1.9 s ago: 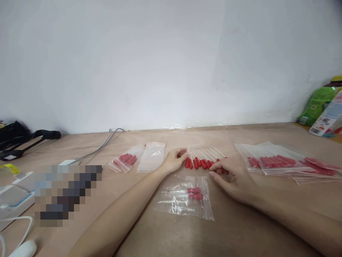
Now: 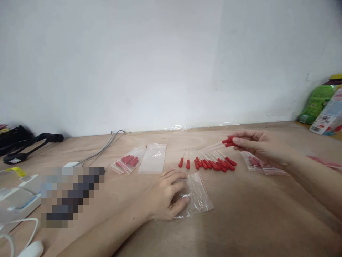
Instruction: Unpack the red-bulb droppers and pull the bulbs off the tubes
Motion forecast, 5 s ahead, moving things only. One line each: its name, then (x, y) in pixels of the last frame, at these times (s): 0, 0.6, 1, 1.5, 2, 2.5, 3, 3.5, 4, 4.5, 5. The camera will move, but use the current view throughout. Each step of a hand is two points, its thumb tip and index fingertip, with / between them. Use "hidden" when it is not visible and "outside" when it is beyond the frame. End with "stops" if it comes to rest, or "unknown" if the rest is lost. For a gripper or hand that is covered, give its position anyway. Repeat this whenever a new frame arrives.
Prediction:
clear zip bag: (188, 196) (189, 199) (187, 200) (154, 159) stops
clear zip bag: (130, 160) (130, 160) (130, 160) (130, 160) (132, 160) (167, 162) (205, 192) (212, 198) (217, 216) (220, 222) (220, 220)
bunch of red-bulb droppers: (223, 143) (205, 153) (194, 158) stops
left hand: (188, 201)/(193, 190) (195, 193)/(205, 191) (184, 188)/(178, 182) (147, 156)/(147, 147) (133, 157)/(126, 159) (162, 157)/(154, 147) (191, 184)/(183, 167) (190, 187)/(184, 172) (196, 198)/(190, 179) (194, 196)/(191, 182) (196, 191)/(190, 179)
right hand: (232, 141)/(227, 139) (192, 162)/(188, 165) (210, 163)/(207, 163) (226, 182)/(222, 183) (226, 181)/(222, 182) (227, 179)/(221, 171) (218, 203)/(212, 189) (213, 187)/(208, 182) (194, 186)/(185, 189) (195, 189)/(193, 191) (195, 188)/(195, 191)

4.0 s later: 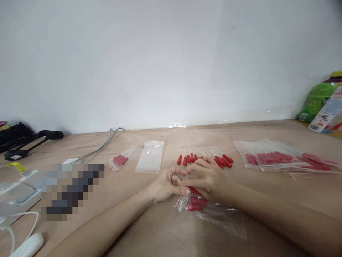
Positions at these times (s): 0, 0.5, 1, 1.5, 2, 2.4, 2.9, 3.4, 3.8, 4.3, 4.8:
clear zip bag: (208, 209) (211, 215) (211, 213) (209, 205) (209, 195) (209, 194) (209, 194) (208, 192) (205, 191) stops
bunch of red-bulb droppers: hidden hidden hidden hidden hidden hidden (198, 190) (184, 182) (175, 176) (151, 141) (175, 153)
left hand: (192, 193)/(187, 175) (190, 192)/(187, 178) (192, 187)/(187, 176) (182, 186)/(191, 186) (187, 185)/(193, 191) (192, 185)/(200, 184) (192, 192)/(199, 192) (189, 187)/(192, 183) (171, 178)/(175, 174) (146, 142)/(147, 138) (177, 155)/(176, 150)
right hand: (190, 182)/(182, 185) (191, 185)/(189, 187) (191, 184)/(191, 187) (202, 183)/(194, 180) (221, 199)/(214, 185) (220, 196)/(213, 186) stops

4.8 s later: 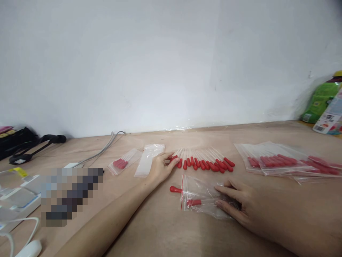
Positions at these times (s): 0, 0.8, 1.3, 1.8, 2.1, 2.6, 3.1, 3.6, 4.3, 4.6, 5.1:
clear zip bag: (205, 196) (205, 197) (207, 200) (207, 201) (207, 200) (206, 199) (206, 199) (207, 199) (201, 205) (187, 210) (142, 158)
bunch of red-bulb droppers: (194, 198) (194, 200) (196, 201) (192, 200) (190, 194) (143, 143) (176, 160) stops
left hand: (177, 159)/(175, 153) (174, 192)/(178, 190) (196, 211)/(198, 202) (184, 205)/(187, 204) (184, 196)/(189, 192) (138, 149)/(140, 140) (177, 159)/(182, 155) (183, 183)/(192, 173) (182, 202)/(183, 179) (175, 208)/(176, 201) (140, 165)/(141, 160)
right hand: (220, 200)/(214, 190) (221, 200)/(214, 190) (220, 201)/(213, 190) (221, 202)/(213, 192) (220, 202)/(213, 191) (221, 202)/(213, 192) (222, 202)/(214, 194) (222, 202)/(213, 193) (222, 227)/(207, 189) (221, 214)/(209, 190) (222, 212)/(210, 192)

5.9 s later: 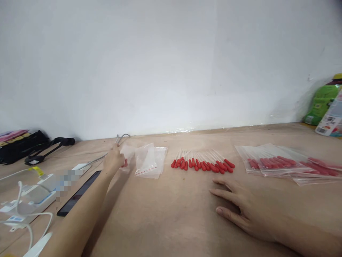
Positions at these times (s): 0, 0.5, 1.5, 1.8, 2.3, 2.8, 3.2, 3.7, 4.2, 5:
clear zip bag: (126, 157) (197, 194) (207, 192) (195, 200) (192, 202) (191, 201) (190, 200) (189, 199) (191, 196) (195, 196)
left hand: (125, 153)/(119, 145) (196, 188)/(193, 182) (211, 212)/(219, 195) (202, 189)/(215, 189) (204, 194)/(212, 191) (208, 193)/(210, 194) (207, 193)/(204, 195) (206, 194)/(207, 194) (199, 192)/(201, 193) (190, 211)/(196, 187)
right hand: (221, 209)/(211, 191) (221, 213)/(211, 197) (215, 192)/(222, 184) (205, 194)/(219, 184) (205, 196)/(219, 185) (207, 192)/(215, 185) (206, 193)/(215, 183) (207, 195)/(214, 184) (209, 191)/(216, 186) (208, 196)/(202, 195)

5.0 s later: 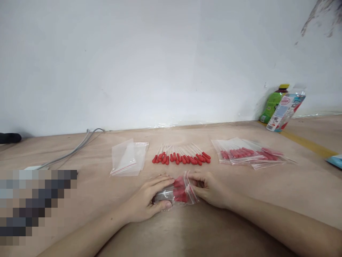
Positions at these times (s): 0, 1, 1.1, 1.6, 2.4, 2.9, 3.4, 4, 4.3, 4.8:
clear zip bag: (176, 191) (172, 185) (172, 185) (172, 185) (172, 182) (172, 182) (172, 182) (172, 182) (172, 185) (175, 185)
bunch of red-bulb droppers: hidden (177, 181) (178, 181) (181, 180) (186, 175) (208, 133) (185, 155) stops
bunch of red-bulb droppers: hidden hidden hidden hidden (189, 185) (189, 185) (189, 185) (190, 184) (193, 175) (204, 144)
left hand: (170, 205)/(176, 181) (170, 190)/(174, 175) (169, 189)/(174, 175) (168, 188)/(173, 174) (167, 185)/(172, 176) (166, 185)/(171, 175) (167, 185)/(171, 176) (167, 186)/(171, 175) (166, 193)/(172, 175) (167, 200)/(173, 175)
right hand: (187, 189)/(182, 188) (181, 194)/(181, 181) (182, 189)/(183, 180) (186, 190)/(183, 184) (188, 185)/(186, 174) (210, 135)/(209, 129) (186, 157)/(182, 154) (198, 191)/(194, 185) (199, 179)/(196, 172) (212, 149)/(204, 147)

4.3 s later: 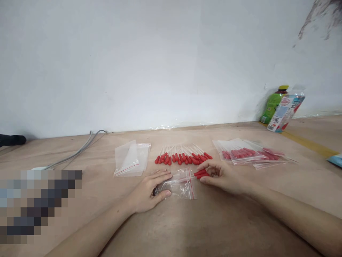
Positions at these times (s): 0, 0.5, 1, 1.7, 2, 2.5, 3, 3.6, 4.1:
clear zip bag: (175, 185) (178, 185) (178, 184) (178, 184) (176, 182) (177, 183) (173, 183) (137, 153) (133, 157)
bunch of red-bulb droppers: (196, 175) (206, 144) (198, 155) (196, 155) (196, 155) hidden hidden hidden hidden
red-bulb dropper: (180, 180) (180, 180) (180, 180) (196, 166) (212, 141) (203, 151) hidden hidden hidden
left hand: (169, 193)/(174, 175) (170, 199)/(175, 175) (171, 199)/(175, 175) (171, 200)/(180, 178) (170, 196)/(181, 179) (172, 197)/(182, 181) (169, 171)/(168, 169) (132, 148)/(128, 141) (147, 158)/(144, 151)
right hand: (202, 179)/(198, 172) (214, 149)/(206, 147) (204, 163)/(200, 160) (203, 163)/(204, 164) (217, 144)/(221, 140) (202, 155)/(204, 149) (200, 159)/(202, 155) (219, 144)/(221, 141) (226, 148)/(232, 150)

